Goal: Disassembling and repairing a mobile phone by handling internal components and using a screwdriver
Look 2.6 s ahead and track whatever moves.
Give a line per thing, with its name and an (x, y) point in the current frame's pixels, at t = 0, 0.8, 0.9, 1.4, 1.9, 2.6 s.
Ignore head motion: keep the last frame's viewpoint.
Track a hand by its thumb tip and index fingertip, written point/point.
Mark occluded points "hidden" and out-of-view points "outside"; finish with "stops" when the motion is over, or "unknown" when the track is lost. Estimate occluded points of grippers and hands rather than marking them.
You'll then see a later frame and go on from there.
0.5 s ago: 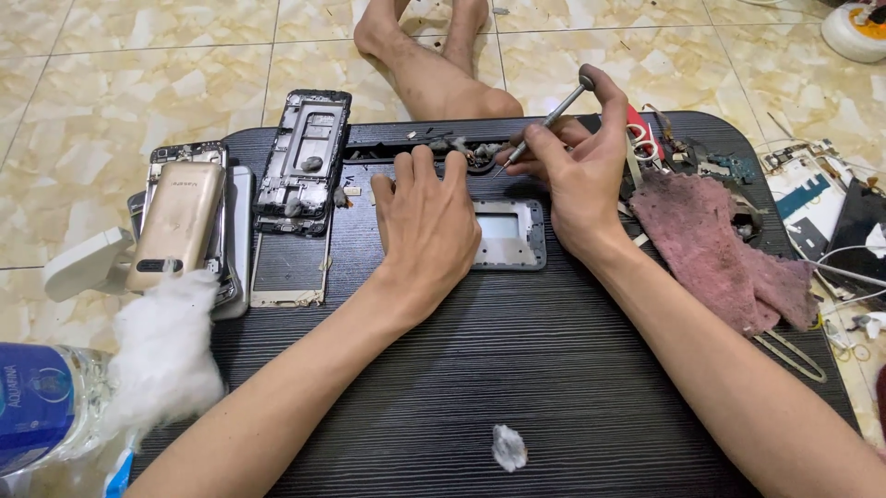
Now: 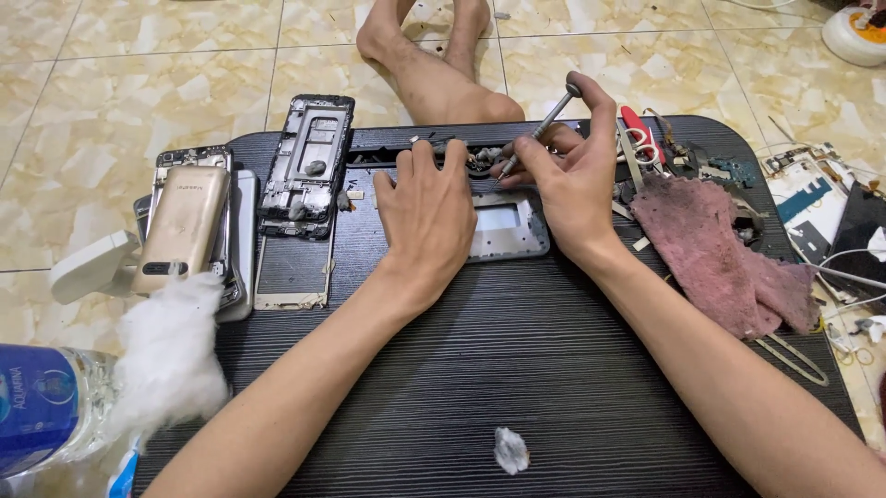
left hand: (456, 176)/(452, 161) (468, 182)/(467, 178) (462, 177)/(464, 173) (470, 198)/(468, 188) stops

